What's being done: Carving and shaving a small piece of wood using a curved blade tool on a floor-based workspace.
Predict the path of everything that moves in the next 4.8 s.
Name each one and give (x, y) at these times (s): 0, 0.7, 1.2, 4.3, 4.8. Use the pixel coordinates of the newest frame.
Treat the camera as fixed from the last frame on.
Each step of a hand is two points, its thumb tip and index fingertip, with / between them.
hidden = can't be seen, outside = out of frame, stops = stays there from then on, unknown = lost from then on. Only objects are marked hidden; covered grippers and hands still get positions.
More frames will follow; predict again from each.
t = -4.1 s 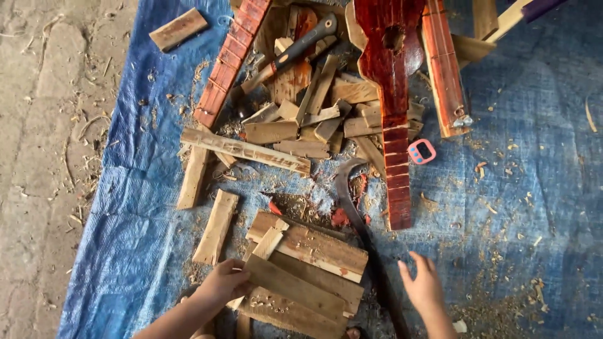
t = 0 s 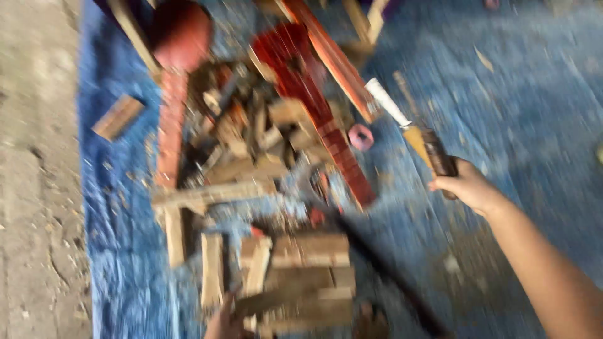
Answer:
bunch of wooden-handled chisels: (420, 141) (390, 244) (381, 237) (349, 223) (349, 223)
left hand: (245, 315)/(241, 286) (244, 327)/(239, 295) (239, 324)/(234, 291) unknown
right hand: (432, 181)/(434, 177) (396, 277)/(400, 266) (396, 264)/(398, 247) outside unknown

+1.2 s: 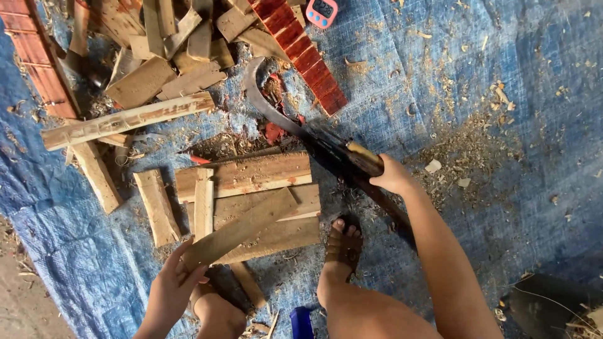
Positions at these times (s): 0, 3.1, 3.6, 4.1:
bunch of wooden-handled chisels: (354, 155) (279, 149) stops

